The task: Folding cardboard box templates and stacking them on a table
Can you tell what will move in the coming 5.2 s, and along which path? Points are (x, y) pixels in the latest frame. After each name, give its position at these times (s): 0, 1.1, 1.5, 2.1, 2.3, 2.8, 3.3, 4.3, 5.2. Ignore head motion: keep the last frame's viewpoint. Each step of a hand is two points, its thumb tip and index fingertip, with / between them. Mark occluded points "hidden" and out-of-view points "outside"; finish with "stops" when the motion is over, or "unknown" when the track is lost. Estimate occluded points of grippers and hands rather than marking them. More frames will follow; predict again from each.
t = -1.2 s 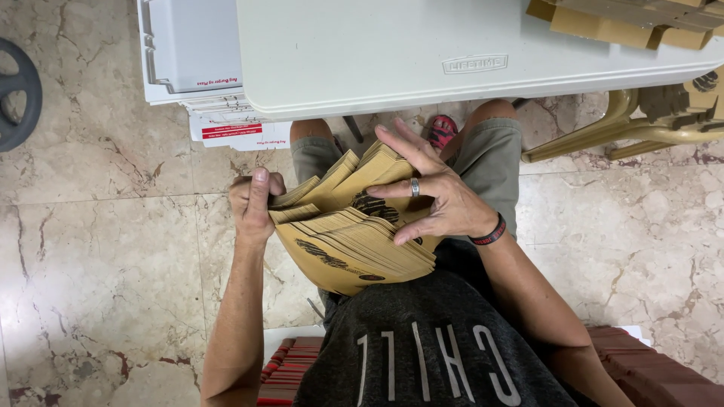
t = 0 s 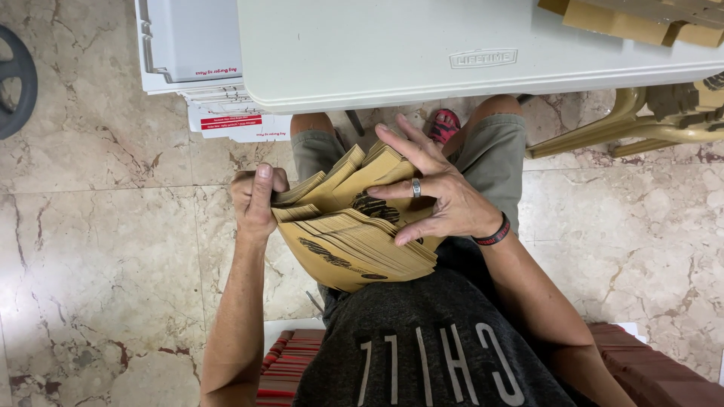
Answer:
right hand: (391, 245)/(372, 195) (393, 247)/(370, 201) (396, 242)/(370, 200) (397, 221)/(364, 197) (385, 257)/(363, 198) (388, 233)/(368, 190) (384, 254)/(364, 202) (389, 221)/(363, 199) (380, 211)/(367, 180)

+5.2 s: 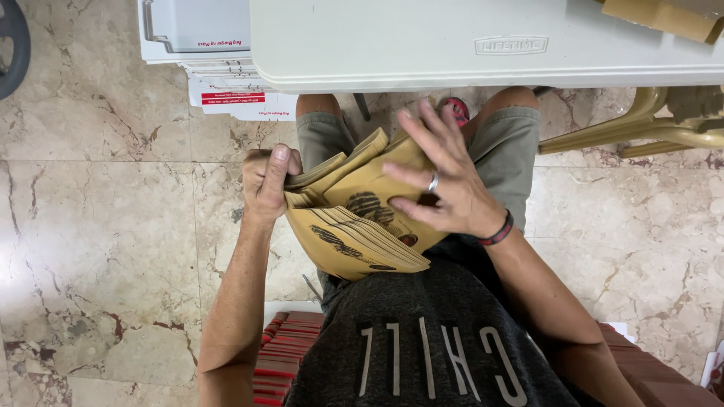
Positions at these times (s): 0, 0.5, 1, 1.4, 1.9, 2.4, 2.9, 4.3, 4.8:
left hand: (284, 149)/(289, 185) (285, 148)/(289, 185) (285, 149)/(290, 185) (287, 150)/(291, 186) (287, 149)/(292, 185) (288, 149)/(295, 184) (290, 148)/(297, 184) (291, 148)/(302, 183) (294, 148)/(307, 182)
right hand: (390, 199)/(381, 167) (387, 242)/(371, 188) (391, 237)/(372, 190) (395, 202)/(368, 189) (389, 245)/(369, 192) (388, 208)/(361, 198) (382, 245)/(366, 201) (380, 202)/(358, 197) (371, 258)/(360, 202)

